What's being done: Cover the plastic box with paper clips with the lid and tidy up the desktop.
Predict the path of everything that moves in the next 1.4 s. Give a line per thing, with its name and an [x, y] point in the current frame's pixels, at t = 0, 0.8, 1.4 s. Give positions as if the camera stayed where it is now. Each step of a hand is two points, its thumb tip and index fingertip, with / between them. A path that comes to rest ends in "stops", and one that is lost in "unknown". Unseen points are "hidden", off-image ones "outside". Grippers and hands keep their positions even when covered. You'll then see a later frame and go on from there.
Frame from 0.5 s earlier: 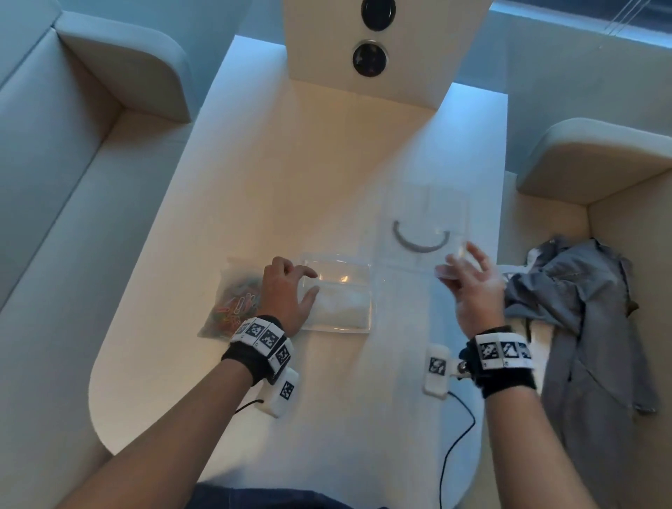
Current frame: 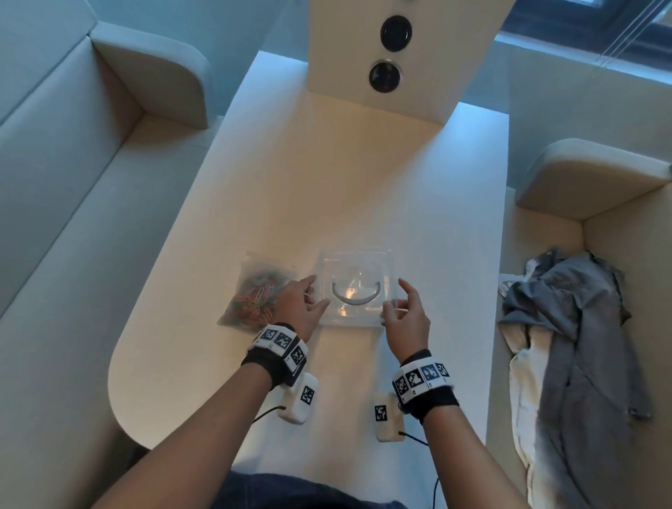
clear plastic lid with gray handle: [355, 285] [366, 294] [370, 296]
right hand: [387, 302]/[398, 280] [398, 311]/[404, 303] [408, 312]/[413, 301]

